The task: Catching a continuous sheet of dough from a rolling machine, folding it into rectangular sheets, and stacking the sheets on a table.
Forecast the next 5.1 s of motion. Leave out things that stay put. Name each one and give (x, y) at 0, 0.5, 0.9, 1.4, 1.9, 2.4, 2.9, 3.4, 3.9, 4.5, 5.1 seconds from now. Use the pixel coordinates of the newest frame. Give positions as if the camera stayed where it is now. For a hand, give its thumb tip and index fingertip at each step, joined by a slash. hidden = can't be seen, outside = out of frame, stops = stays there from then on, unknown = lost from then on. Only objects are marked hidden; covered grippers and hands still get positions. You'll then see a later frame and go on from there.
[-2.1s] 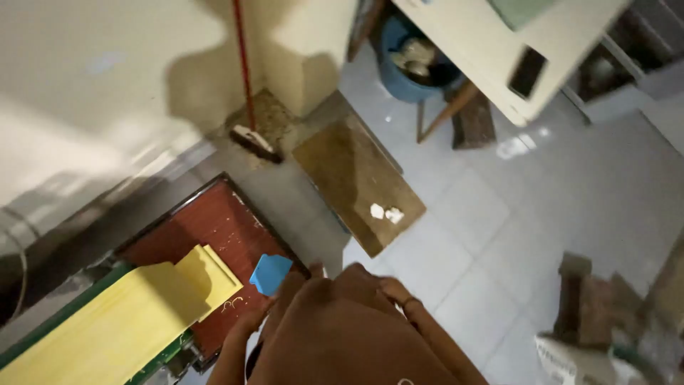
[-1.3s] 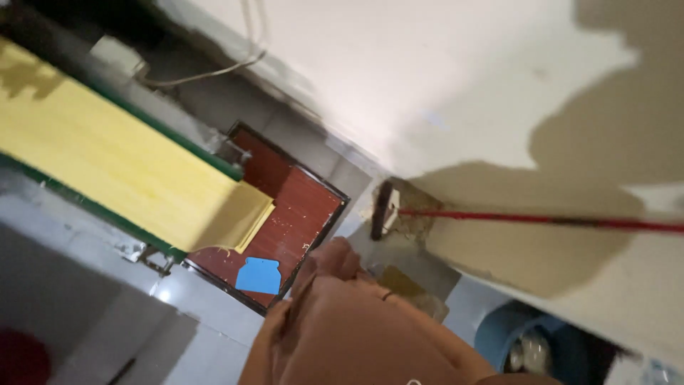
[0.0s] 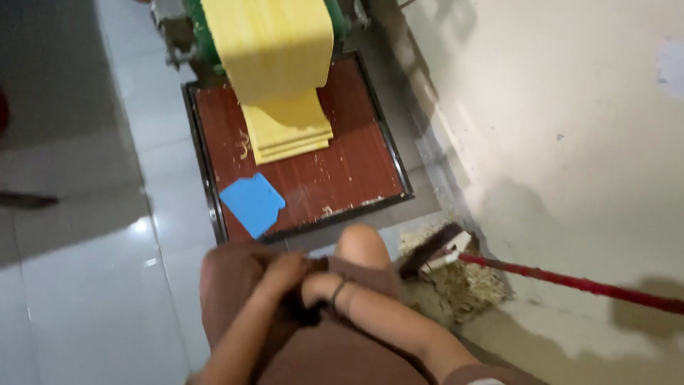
yellow dough sheet: (278, 70) (278, 70) (278, 70) (289, 63) (292, 69) (298, 81) (300, 88) (300, 89) (291, 74) (295, 74) (302, 88)
left hand: (304, 265)/(305, 260) (248, 172)/(248, 163) (232, 93)/(220, 88) (242, 74)/(222, 63) (245, 65)/(242, 75) (254, 98)/(251, 109) (260, 124)/(256, 128) (271, 128)/(251, 117) (249, 76)/(226, 65) (245, 79)/(229, 74) (262, 117)/(257, 124)
right hand: (299, 304)/(295, 300) (322, 166)/(320, 145) (333, 79)/(346, 65) (326, 51)/(335, 46) (322, 39)/(329, 47) (324, 78)/(330, 84) (324, 103)/(330, 107) (317, 118)/(334, 98) (307, 57)/(320, 39) (320, 46)/(327, 47) (319, 91)/(327, 95)

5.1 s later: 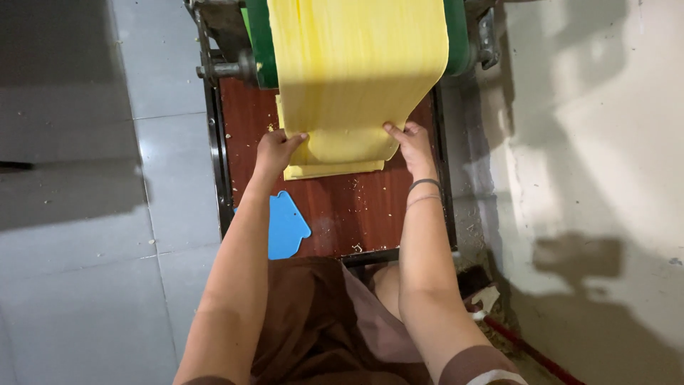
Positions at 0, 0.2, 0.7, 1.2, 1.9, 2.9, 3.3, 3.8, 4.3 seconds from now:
left hand: (305, 140)/(296, 143) (304, 149)/(294, 156) (308, 168)/(287, 174) (293, 174)/(281, 173) (318, 110)/(306, 111) (314, 137)/(305, 145) (308, 156)/(292, 164) (299, 156)/(288, 154) (310, 132)/(277, 105)
right hand: (384, 123)/(392, 126) (377, 133)/(385, 136) (366, 155)/(379, 164) (369, 158)/(383, 164) (410, 97)/(428, 96) (384, 136)/(391, 140) (376, 152)/(383, 156) (371, 155)/(384, 152) (384, 122)/(416, 102)

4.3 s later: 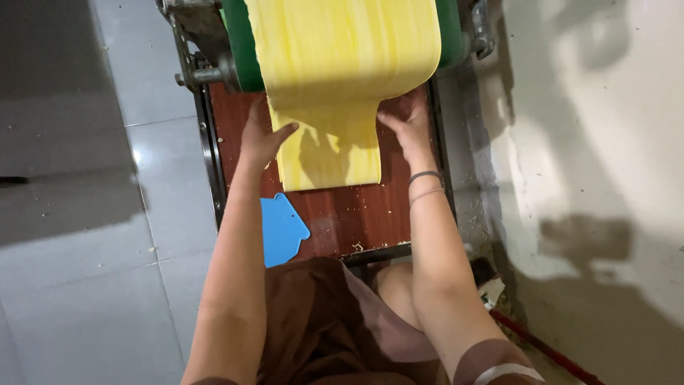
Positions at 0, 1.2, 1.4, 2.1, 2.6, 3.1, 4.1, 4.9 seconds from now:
left hand: (297, 127)/(263, 102) (304, 129)/(296, 140) (301, 142)/(294, 150) (301, 167)/(283, 175) (294, 166)/(275, 170) (312, 114)/(290, 97) (312, 117)/(303, 125) (302, 165)/(293, 167)
right hand: (373, 113)/(405, 90) (384, 125)/(388, 132) (379, 135)/(384, 140) (363, 152)/(370, 156) (364, 158)/(379, 164) (398, 99)/(421, 80) (404, 101)/(413, 102) (374, 153)/(377, 153)

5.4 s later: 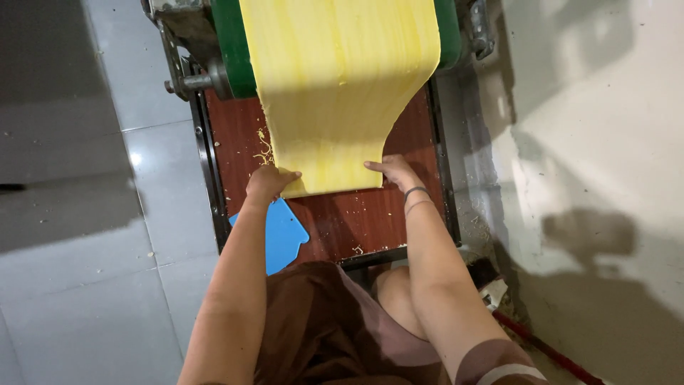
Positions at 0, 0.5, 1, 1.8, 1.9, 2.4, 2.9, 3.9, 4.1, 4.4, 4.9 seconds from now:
left hand: (299, 177)/(281, 187) (292, 169)/(267, 168) (304, 117)/(285, 104) (300, 150)/(284, 163) (297, 155)/(282, 166) (300, 176)/(284, 181) (305, 187)/(274, 182) (261, 147)/(230, 112) (303, 116)/(270, 109) (288, 106)/(280, 127) (295, 142)/(286, 153)
right hand: (364, 163)/(374, 168) (368, 158)/(386, 166) (394, 94)/(414, 96) (374, 149)/(378, 145) (371, 153)/(377, 148) (367, 176)/(377, 173) (365, 185)/(383, 184) (414, 92)/(424, 71) (403, 88)/(420, 95) (408, 92)/(420, 96) (383, 141)/(387, 135)

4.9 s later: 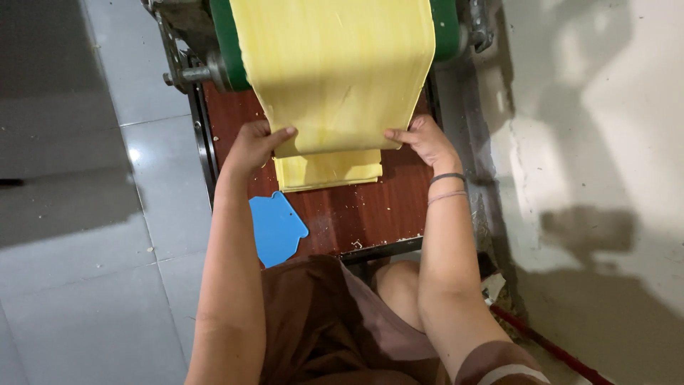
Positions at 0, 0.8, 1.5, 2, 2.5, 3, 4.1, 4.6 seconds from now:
yellow dough sheet: (335, 91) (330, 95) (329, 91) (329, 89) (328, 102) (329, 136) (336, 140) (432, 167)
left hand: (293, 133)/(284, 145) (296, 173)/(285, 180) (297, 115)/(268, 83) (289, 106)/(286, 103) (305, 150)/(294, 152) (298, 146)/(267, 146) (313, 128)/(300, 137) (401, 168)/(379, 154)
right hand: (381, 133)/(385, 127) (368, 175)/(383, 174) (388, 97)/(412, 79) (399, 81)/(407, 85) (378, 117)/(385, 114) (358, 142)/(386, 143) (359, 124)/(361, 133) (453, 187)/(463, 175)

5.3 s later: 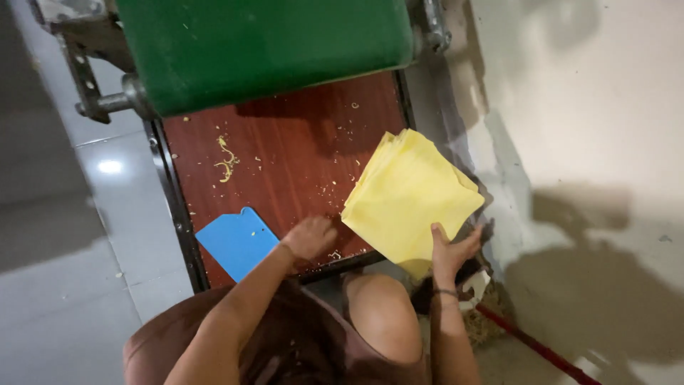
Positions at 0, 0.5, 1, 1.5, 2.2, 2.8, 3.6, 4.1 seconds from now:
blue plastic dough scraper: (237, 242) (242, 248) (315, 207) (315, 252) (272, 191) (291, 173) (311, 156) hidden
left hand: (330, 233)/(330, 227) (250, 238)/(264, 228) (282, 225)/(297, 214) (309, 252)/(321, 236) (266, 189)/(256, 184) (280, 169)/(271, 171) (319, 211)/(318, 179) (243, 225)/(215, 172)
right hand: (428, 226)/(479, 225) (414, 241)/(464, 232) (416, 240)/(456, 228) (414, 241)/(446, 227) (412, 241)/(442, 227) (409, 243)/(436, 226) (307, 159)/(320, 161) (325, 121)/(326, 117)

